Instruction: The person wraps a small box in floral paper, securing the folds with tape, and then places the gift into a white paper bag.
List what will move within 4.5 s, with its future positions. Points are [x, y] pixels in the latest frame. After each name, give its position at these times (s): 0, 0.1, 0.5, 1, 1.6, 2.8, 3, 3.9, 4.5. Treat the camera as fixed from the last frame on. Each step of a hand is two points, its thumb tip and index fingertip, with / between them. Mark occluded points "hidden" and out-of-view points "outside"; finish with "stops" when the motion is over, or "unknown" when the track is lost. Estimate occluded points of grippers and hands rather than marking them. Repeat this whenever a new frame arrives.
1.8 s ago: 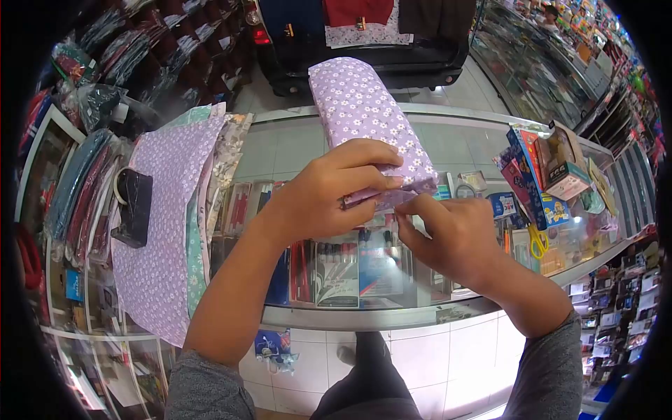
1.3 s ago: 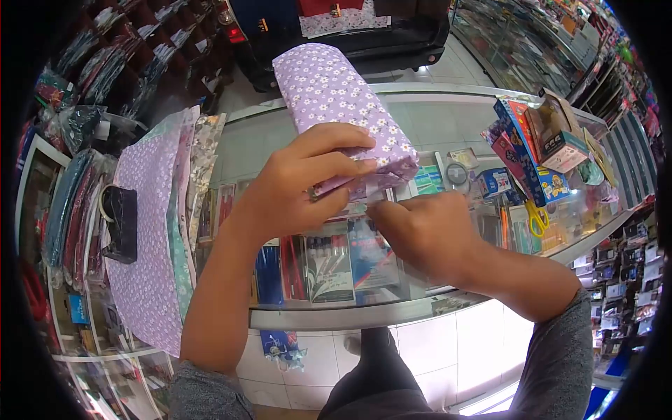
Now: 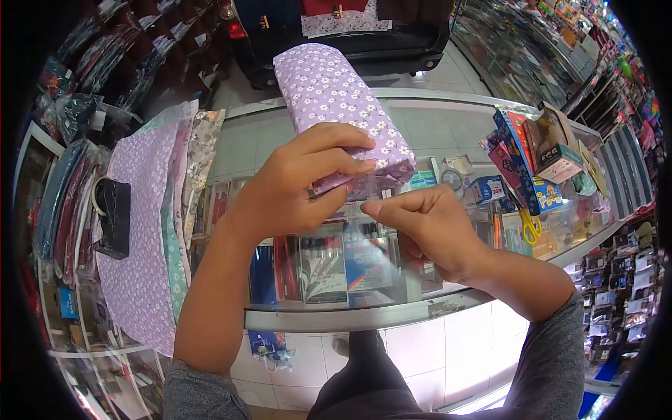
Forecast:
left hand: [341, 187]/[361, 171] [340, 188]/[361, 171] [341, 190]/[361, 172] [345, 190]/[361, 171] [343, 188]/[360, 173] [339, 193]/[356, 170] [338, 196]/[356, 171] [349, 186]/[365, 153] [307, 121]/[300, 111]
right hand: [370, 208]/[364, 219] [369, 208]/[365, 221] [373, 198]/[371, 224] [364, 188]/[362, 209] [363, 184]/[367, 212] [357, 258]/[369, 191] [355, 248]/[366, 181] [374, 215]/[368, 179] [383, 153]/[381, 143]

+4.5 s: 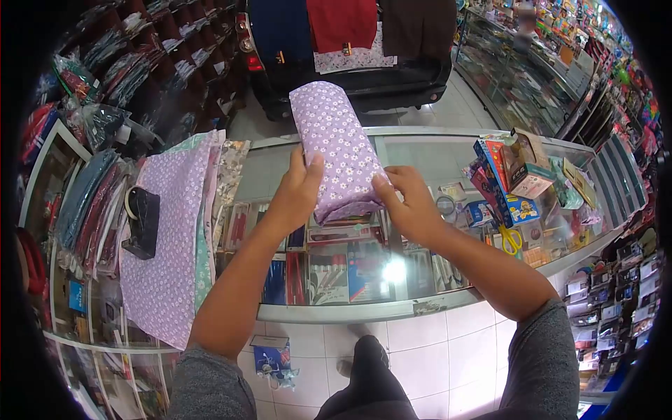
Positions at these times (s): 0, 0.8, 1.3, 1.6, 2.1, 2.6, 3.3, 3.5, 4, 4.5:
box wrapped in purple floral paper: [340, 155] [371, 181] [356, 168] [353, 178] [336, 171] [316, 181] [326, 145] [326, 145] [373, 165] [362, 167]
left hand: [318, 156]/[313, 147] [342, 197]/[295, 128] [335, 222]/[328, 159] [332, 223]/[304, 157] [326, 203]/[301, 149] [309, 211]/[297, 172] [347, 217]/[336, 173] [338, 210]/[322, 153] [336, 217]/[294, 116] [334, 223]/[311, 125]
right hand: [375, 181]/[376, 174] [365, 210]/[381, 150] [376, 204]/[392, 141] [374, 207]/[390, 138] [377, 203]/[388, 139] [367, 219]/[371, 153] [362, 240]/[337, 185] [363, 232]/[343, 187] [417, 175]/[441, 105] [378, 80]/[375, 68]

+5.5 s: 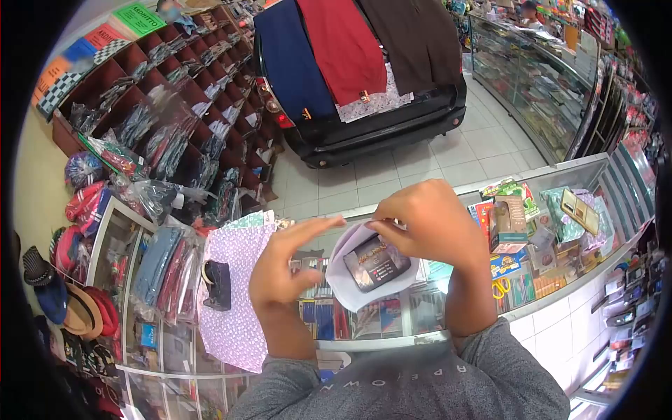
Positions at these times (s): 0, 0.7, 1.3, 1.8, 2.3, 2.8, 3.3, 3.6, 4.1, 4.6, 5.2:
box wrapped in purple floral paper: [373, 265] [348, 270] [329, 263] [318, 265] [320, 268] [325, 259] [333, 246] [348, 246] [343, 255] [342, 243] [343, 224]
left hand: [322, 278]/[333, 218] [312, 254]/[326, 235] [304, 244]/[311, 221] [305, 249]/[306, 229] [304, 258]/[301, 250] [306, 251]/[304, 244] [309, 237]/[303, 214] [340, 268]/[332, 233] [319, 269]/[314, 249] [334, 252]/[321, 238] [347, 233]/[309, 175]
right hand: [376, 225]/[386, 223] [374, 227]/[382, 212] [372, 295]/[352, 223] [352, 288]/[341, 248] [351, 285]/[346, 252] [362, 290]/[362, 255] [363, 245]/[379, 229] [359, 243]/[370, 222] [359, 265]/[358, 231] [349, 242]/[364, 222] [356, 224]/[366, 202]

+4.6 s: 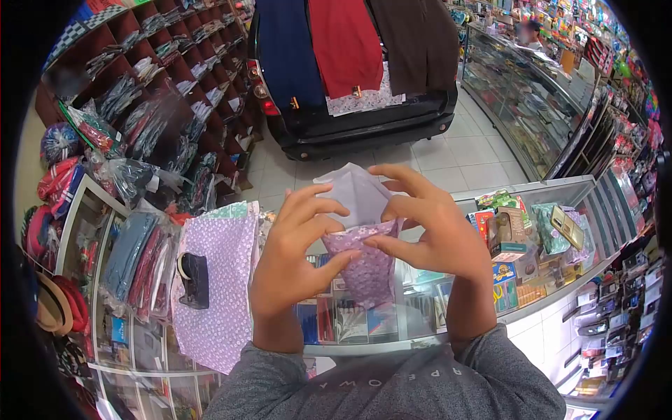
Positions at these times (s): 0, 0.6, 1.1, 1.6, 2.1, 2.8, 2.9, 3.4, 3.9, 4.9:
box wrapped in purple floral paper: [362, 247] [360, 225] [359, 224] [359, 226] [355, 222] [365, 252] [364, 251] [373, 241] [377, 240] [375, 252]
left hand: [351, 256]/[339, 241] [360, 235]/[325, 167] [357, 228]/[314, 161] [352, 228]/[338, 200] [345, 227]/[328, 211] [339, 251]/[338, 234] [353, 244]/[350, 212] [366, 241]/[351, 213] [361, 244]/[364, 194] [360, 247]/[371, 206]
right hand: [372, 246]/[388, 225] [373, 226]/[387, 203] [367, 222]/[382, 183] [369, 222]/[375, 201] [365, 223]/[375, 203] [389, 293]/[385, 266] [387, 286]/[384, 268] [383, 264]/[385, 240] [383, 239]/[387, 220] [387, 255]/[392, 228]

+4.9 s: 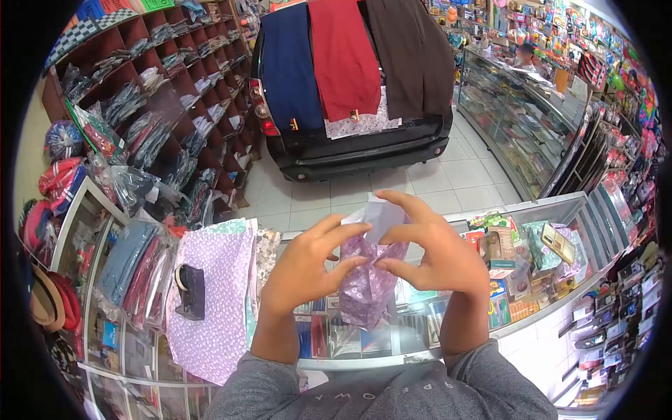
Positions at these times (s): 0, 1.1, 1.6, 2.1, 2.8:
box wrapped in purple floral paper: [370, 267] [312, 267] [294, 230] [296, 219] [285, 274]
left hand: [355, 263]/[366, 225] [307, 262]/[299, 247] [290, 228]/[280, 217] [289, 237]/[268, 202] [267, 279]/[257, 261]
right hand: [381, 270]/[386, 244] [328, 265]/[335, 250] [301, 258]/[326, 175] [313, 257]/[326, 169] [290, 299]/[284, 226]

